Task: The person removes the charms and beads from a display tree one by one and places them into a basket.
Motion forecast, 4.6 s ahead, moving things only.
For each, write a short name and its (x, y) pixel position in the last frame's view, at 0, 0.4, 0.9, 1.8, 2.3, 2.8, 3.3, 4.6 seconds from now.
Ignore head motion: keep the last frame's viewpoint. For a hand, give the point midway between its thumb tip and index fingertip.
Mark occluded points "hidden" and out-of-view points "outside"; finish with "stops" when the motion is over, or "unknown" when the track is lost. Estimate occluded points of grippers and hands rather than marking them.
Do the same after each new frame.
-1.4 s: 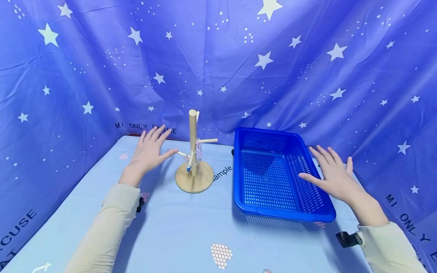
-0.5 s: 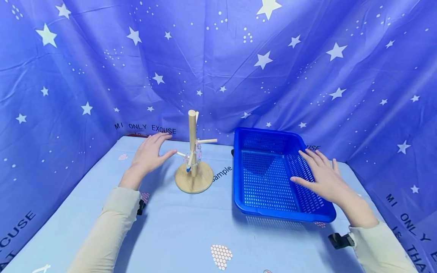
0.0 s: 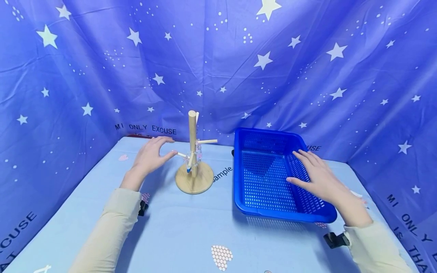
right hand: (294, 165) (290, 165) (280, 162) (247, 147) (226, 146) (211, 149) (204, 152) (211, 147)

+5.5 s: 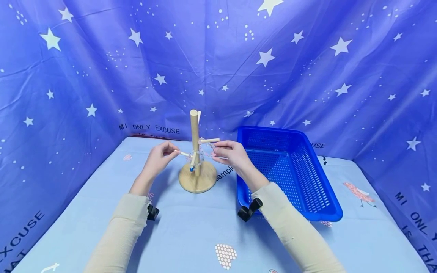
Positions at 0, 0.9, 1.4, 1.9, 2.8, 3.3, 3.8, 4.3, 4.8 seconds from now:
pink bead bracelet: (206, 148) (210, 147) (215, 145) (219, 144) (235, 146) (239, 145) (244, 145) (248, 143) (255, 142)
right hand: (217, 148) (222, 148) (227, 145) (232, 144) (242, 141) (250, 141) (255, 141) (260, 140) (266, 139)

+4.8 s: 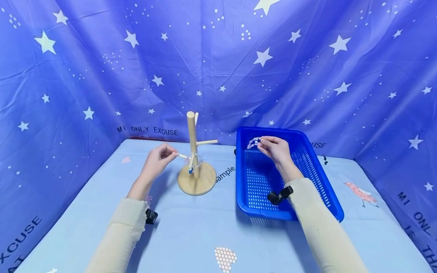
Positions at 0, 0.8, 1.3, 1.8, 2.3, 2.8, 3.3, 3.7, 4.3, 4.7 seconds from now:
pink bead bracelet: (253, 143) (259, 153) (262, 154) stops
right hand: (265, 139) (266, 149) (272, 151) (275, 150) (273, 138) (275, 126) (250, 130) (225, 142) (204, 155) (201, 158)

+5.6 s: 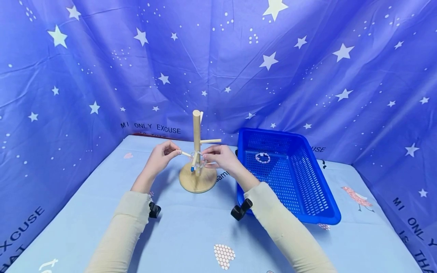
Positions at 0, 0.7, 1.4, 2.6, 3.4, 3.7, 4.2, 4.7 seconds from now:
clear pale-blue bead bracelet: (198, 161) (196, 165) (195, 168) (197, 170) (203, 169) (209, 168) (217, 166) (223, 161)
right hand: (205, 156) (202, 158) (200, 161) (204, 162) (211, 162) (216, 160) (225, 156) (233, 154)

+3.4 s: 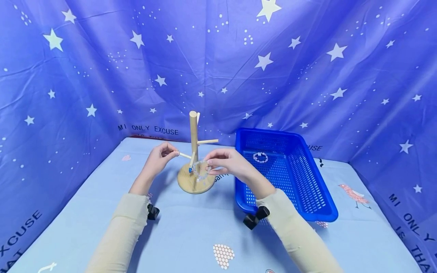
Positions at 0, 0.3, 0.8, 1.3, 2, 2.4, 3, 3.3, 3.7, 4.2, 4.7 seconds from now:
clear pale-blue bead bracelet: (201, 170) (206, 168) (214, 166) (220, 161) (233, 154) (241, 152) (252, 155) (251, 162) (252, 168) stops
right hand: (208, 162) (214, 160) (222, 156) (230, 154) (244, 148) (253, 146) (261, 151) (259, 157) (260, 163) (262, 162) (264, 156)

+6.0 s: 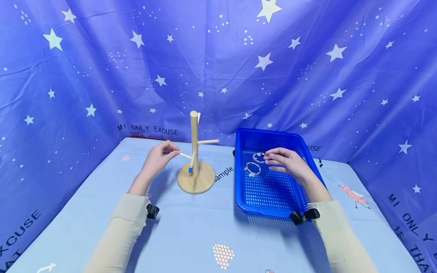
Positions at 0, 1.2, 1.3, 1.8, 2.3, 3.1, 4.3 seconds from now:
blue pendant charm: (190, 170) (190, 170) (190, 170) (194, 171) (203, 176) stops
left hand: (180, 151) (196, 144) (197, 144) (201, 144) (204, 145) (202, 158) (200, 161)
right hand: (272, 154) (269, 161) (268, 161) (264, 163) (261, 162) (231, 162) (208, 162)

